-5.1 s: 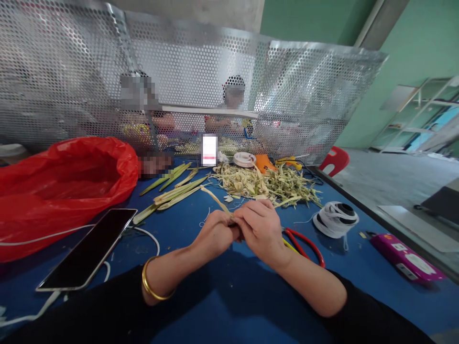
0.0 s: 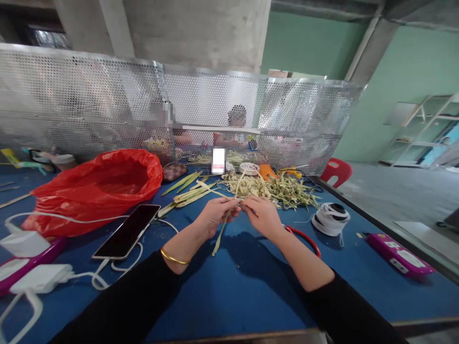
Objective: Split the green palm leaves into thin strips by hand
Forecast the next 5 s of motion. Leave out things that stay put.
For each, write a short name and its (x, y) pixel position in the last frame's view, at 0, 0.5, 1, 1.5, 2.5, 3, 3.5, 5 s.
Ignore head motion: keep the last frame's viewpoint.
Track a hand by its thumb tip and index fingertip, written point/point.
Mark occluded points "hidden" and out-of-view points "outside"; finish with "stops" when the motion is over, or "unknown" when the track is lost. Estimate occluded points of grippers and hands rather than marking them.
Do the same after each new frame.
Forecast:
pale green palm leaf strips knotted together: (234, 203) (224, 203) (224, 199) (227, 208) (244, 221) (230, 203) (227, 204) (229, 209)
left hand: (240, 200)/(239, 203) (229, 186)/(230, 187) (225, 192)/(232, 198) (230, 207)/(231, 207) (246, 222)/(252, 227) (233, 204)/(234, 204) (228, 202)/(229, 202) (231, 205)/(233, 208)
right hand: (244, 205)/(241, 210) (239, 207)/(240, 195) (242, 204)/(241, 199) (234, 218)/(236, 227) (182, 288)/(168, 275) (217, 248)/(207, 234) (234, 213)/(238, 222) (247, 203)/(241, 207)

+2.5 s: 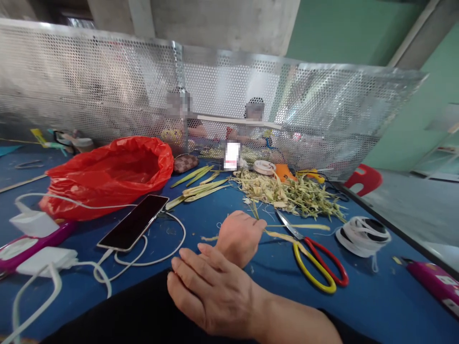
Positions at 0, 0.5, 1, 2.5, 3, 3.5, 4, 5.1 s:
pale green palm leaf strips knotted together: (258, 226) (243, 204) (240, 205) (242, 210) (255, 233) (235, 210) (240, 208) (247, 213)
left hand: (261, 229)/(267, 234) (248, 206)/(248, 206) (242, 203)/(243, 203) (245, 206)/(247, 211) (261, 247)/(269, 251) (240, 203)/(245, 208) (242, 205)/(248, 205) (248, 209)/(251, 210)
right hand: (185, 298)/(170, 282) (229, 259)/(218, 241) (248, 216)/(252, 227) (264, 206)/(256, 210) (249, 217)/(250, 224) (245, 228)/(239, 227) (246, 222)/(241, 221) (255, 209)/(254, 213)

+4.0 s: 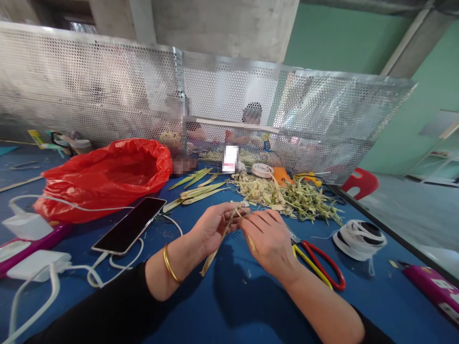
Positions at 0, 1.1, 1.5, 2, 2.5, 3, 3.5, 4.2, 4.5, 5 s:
pale green palm leaf strips knotted together: (237, 211) (245, 216) (241, 212) (240, 215) (247, 216) (236, 210) stops
left hand: (239, 208)/(246, 208) (245, 212)/(249, 213) (240, 209)/(241, 207) (248, 218)/(248, 217) (256, 224)/(256, 222) (240, 207)/(238, 206) (243, 210)/(240, 211) (242, 213)/(240, 213) stops
right hand: (244, 225)/(238, 224) (252, 212)/(251, 216) (249, 215)/(246, 219) (250, 218)/(244, 220) (253, 211)/(255, 219) (246, 220)/(245, 225) (268, 201)/(262, 204) (252, 212)/(248, 217) (254, 214)/(254, 224) (252, 222)/(256, 232)

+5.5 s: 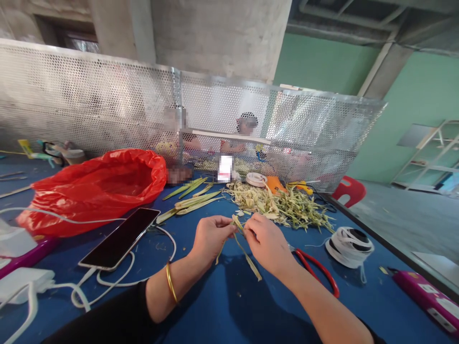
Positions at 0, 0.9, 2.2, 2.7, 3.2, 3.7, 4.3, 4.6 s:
pale green palm leaf strips knotted together: (236, 225) (253, 257) (244, 231) (235, 220) (232, 220) (237, 221) (233, 219) (237, 219)
left hand: (238, 229)/(238, 228) (248, 257)/(258, 263) (252, 229)/(250, 236) (241, 217)/(241, 222) (237, 214)/(237, 222) (243, 217)/(245, 230) (238, 216)/(237, 220) (240, 216)/(241, 220)
right hand: (249, 229)/(248, 239) (246, 221)/(253, 233) (251, 212)/(252, 226) (250, 216)/(248, 220) (229, 241)/(231, 256) (232, 232)/(231, 250) (238, 234)/(238, 242) (247, 226)/(245, 236)

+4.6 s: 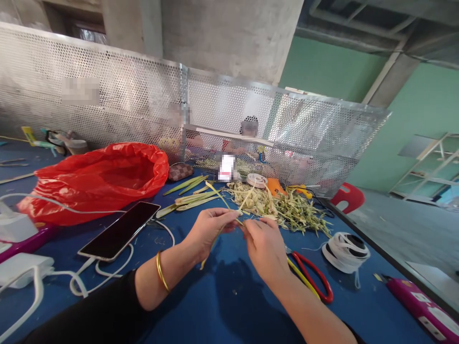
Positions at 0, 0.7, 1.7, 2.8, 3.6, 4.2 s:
pale green palm leaf strips knotted together: (237, 218) (234, 219) (248, 235) (243, 223) (250, 242) (240, 222)
left hand: (241, 215)/(241, 219) (238, 212)/(234, 217) (252, 237)/(247, 243) (246, 220)/(242, 231) (247, 253)/(256, 256) (244, 216)/(241, 226)
right hand: (247, 225)/(244, 235) (243, 230)/(244, 244) (250, 218)/(247, 226) (252, 222)/(253, 228) (246, 230)/(249, 234) (247, 225)/(252, 233)

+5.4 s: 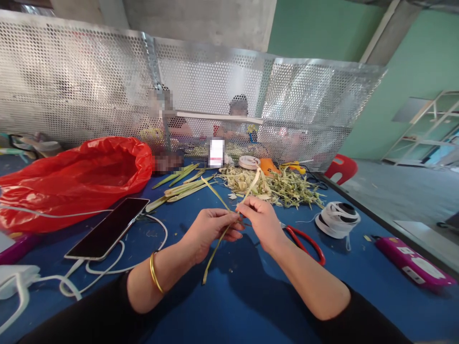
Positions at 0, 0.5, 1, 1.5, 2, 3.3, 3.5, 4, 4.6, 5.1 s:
pale green palm leaf strips knotted together: (235, 217) (238, 214) (229, 204) (227, 204) (226, 203) (230, 213) (231, 215) (225, 206) (228, 209) (232, 220)
left hand: (242, 215)/(241, 223) (239, 212)/(242, 219) (233, 206)/(236, 205) (231, 209)/(233, 204) (226, 200)/(228, 203) (234, 211)/(234, 215) (238, 215)/(237, 221) (229, 204)/(227, 205) (231, 208)/(231, 211) (237, 217)/(236, 223)
right hand: (237, 205)/(241, 215) (243, 199)/(243, 208) (225, 217)/(226, 228) (224, 222)/(226, 233) (236, 210)/(236, 218) (238, 202)/(236, 211) (237, 205)/(237, 214) (233, 207)/(227, 210) (235, 208)/(232, 216) (236, 206)/(233, 213)

